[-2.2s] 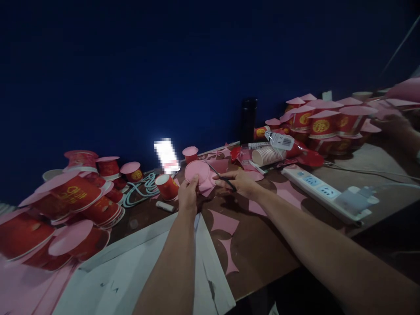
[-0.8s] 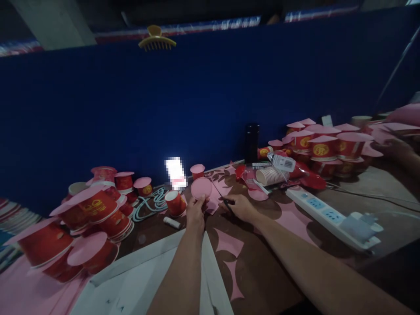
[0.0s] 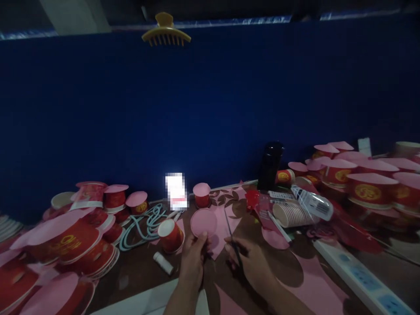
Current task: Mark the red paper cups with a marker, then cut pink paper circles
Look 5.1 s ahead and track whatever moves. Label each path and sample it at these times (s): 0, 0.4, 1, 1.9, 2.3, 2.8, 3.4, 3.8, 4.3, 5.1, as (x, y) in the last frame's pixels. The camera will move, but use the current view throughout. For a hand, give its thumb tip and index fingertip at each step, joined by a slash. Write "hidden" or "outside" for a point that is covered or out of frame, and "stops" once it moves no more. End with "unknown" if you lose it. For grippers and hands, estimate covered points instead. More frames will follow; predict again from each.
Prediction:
left hand: (207, 233)/(205, 232) (206, 233)/(206, 237) (207, 235)/(204, 232) (206, 235)/(204, 231) (207, 236)/(202, 228) stops
right hand: (227, 246)/(223, 239) (228, 250)/(225, 241) (225, 245)/(222, 236) (218, 256)/(218, 248) (220, 248)/(220, 240) (221, 252)/(219, 246) (221, 256)/(217, 243) stops

